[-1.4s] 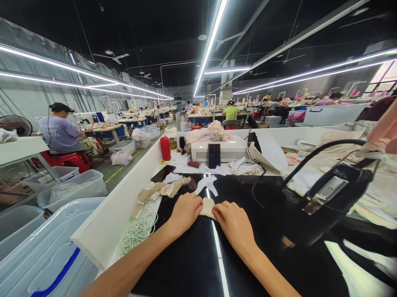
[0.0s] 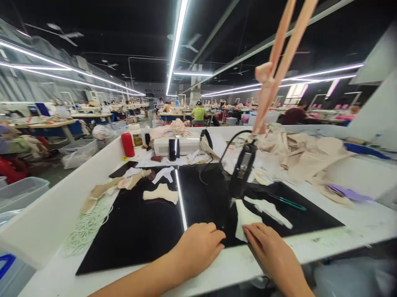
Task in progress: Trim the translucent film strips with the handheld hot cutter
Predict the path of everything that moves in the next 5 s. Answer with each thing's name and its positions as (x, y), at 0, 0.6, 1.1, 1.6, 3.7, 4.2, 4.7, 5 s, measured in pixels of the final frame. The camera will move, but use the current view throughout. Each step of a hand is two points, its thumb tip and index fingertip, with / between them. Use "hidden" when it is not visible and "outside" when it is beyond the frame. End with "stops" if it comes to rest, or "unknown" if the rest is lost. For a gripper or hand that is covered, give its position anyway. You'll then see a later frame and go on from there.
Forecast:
translucent film strip: (246, 219) (248, 218) (247, 219) (247, 221) (199, 245) (182, 240) (174, 236) (178, 238)
left hand: (222, 246)/(222, 243) (230, 248)/(229, 246) (233, 251)/(233, 232) (235, 251)/(234, 241) (202, 230)/(200, 231) (184, 225)/(178, 228) (176, 220)/(175, 219) (169, 217)/(171, 216)

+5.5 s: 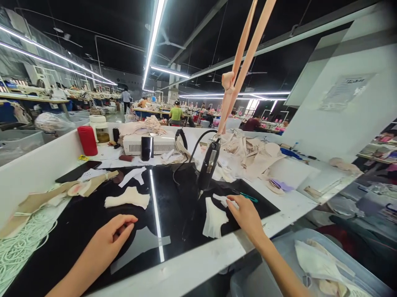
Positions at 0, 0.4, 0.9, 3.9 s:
translucent film strip: (225, 200) (221, 197) (248, 198) outside
left hand: (134, 224)/(136, 223) (134, 225)/(136, 225) (134, 225)/(136, 225) outside
right hand: (224, 201)/(226, 197) (219, 193)/(221, 190) (250, 188)/(251, 188) unknown

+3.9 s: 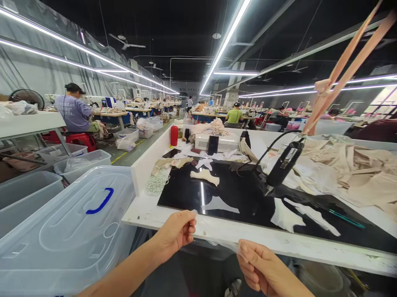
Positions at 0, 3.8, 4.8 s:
translucent film strip: (216, 233) (225, 203) (219, 212)
left hand: (201, 212)/(192, 222) (223, 202)/(220, 206) (213, 211)/(211, 215)

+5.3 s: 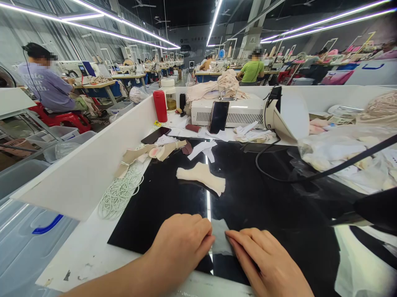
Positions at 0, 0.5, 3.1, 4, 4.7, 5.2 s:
black handheld hot cutter: (378, 210) (378, 210) (357, 199) (309, 187) (305, 184) (301, 180)
translucent film strip: (220, 239) (220, 239) (237, 248) stops
translucent film strip: (220, 236) (219, 236) (236, 246) stops
left hand: (208, 235)/(204, 241) (209, 231)/(204, 239) (231, 256)/(226, 244) (232, 252)/(226, 244) stops
right hand: (234, 244)/(225, 235) (234, 244)/(226, 236) (328, 195)/(326, 149) (262, 186)/(282, 164) (259, 189)/(276, 164) (253, 186)/(269, 164)

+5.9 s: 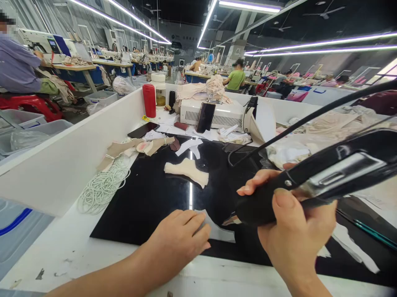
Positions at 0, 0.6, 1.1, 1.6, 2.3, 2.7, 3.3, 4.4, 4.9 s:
black handheld hot cutter: (319, 180) (354, 202) (351, 204) (348, 202) (342, 202) (357, 213) (352, 211) (244, 190) (244, 190)
translucent film strip: (213, 229) (215, 231) (203, 227) (202, 226) (202, 226) (202, 227) (215, 231) (188, 234) (186, 234)
translucent film strip: (212, 228) (214, 229) (203, 225) (202, 224) (202, 225) (202, 225) (215, 230) (188, 233) (186, 234)
left hand: (209, 241)/(206, 230) (212, 240)/(210, 232) (226, 248)/(224, 236) (222, 255)/(224, 238) (223, 254)/(224, 240) (223, 253)/(225, 239) (212, 249)/(216, 231) (177, 235)/(175, 236) (175, 236)/(175, 233)
right hand: (270, 183)/(286, 169) (296, 207)/(307, 191) (292, 205)/(306, 190) (294, 207)/(306, 189) (288, 206)/(302, 190) (301, 216)/(310, 197) (305, 213)/(311, 193) (209, 197)/(224, 176) (206, 201)/(223, 177)

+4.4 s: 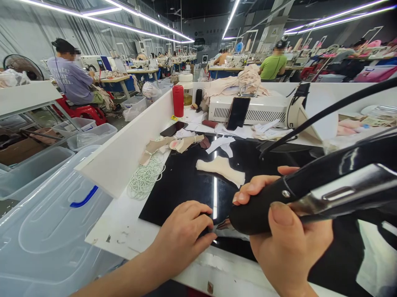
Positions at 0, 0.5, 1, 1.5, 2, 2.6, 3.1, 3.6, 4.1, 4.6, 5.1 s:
black handheld hot cutter: (316, 190) (315, 191) (311, 189) (308, 191) (308, 205) (373, 181) (367, 178) (350, 173) (348, 176) (355, 187) (357, 193)
translucent film strip: (225, 233) (223, 232) (223, 233) (222, 233) (219, 232) (241, 232) (247, 230) (248, 225) (247, 226) (242, 228) (236, 228)
translucent film strip: (225, 232) (223, 232) (223, 232) (222, 232) (219, 231) (241, 229) (247, 229) (248, 224) (247, 224) (242, 228) (236, 227)
left hand: (213, 232)/(211, 232) (211, 232)/(211, 229) (210, 238)/(212, 233) (213, 239)/(214, 234) (210, 234)/(211, 231) (216, 224)/(223, 216) (225, 243)/(249, 218) (230, 244)/(250, 212) (228, 243)/(250, 213) (227, 243)/(248, 210) (229, 248)/(248, 211)
right hand: (268, 194)/(280, 173) (262, 198)/(278, 175) (267, 196)/(278, 175) (261, 195)/(272, 175) (267, 206)/(275, 183) (312, 177)/(342, 168) (295, 172)/(323, 166) (286, 172)/(314, 165) (289, 174)/(314, 167) (289, 185)/(308, 176) (287, 192)/(299, 177)

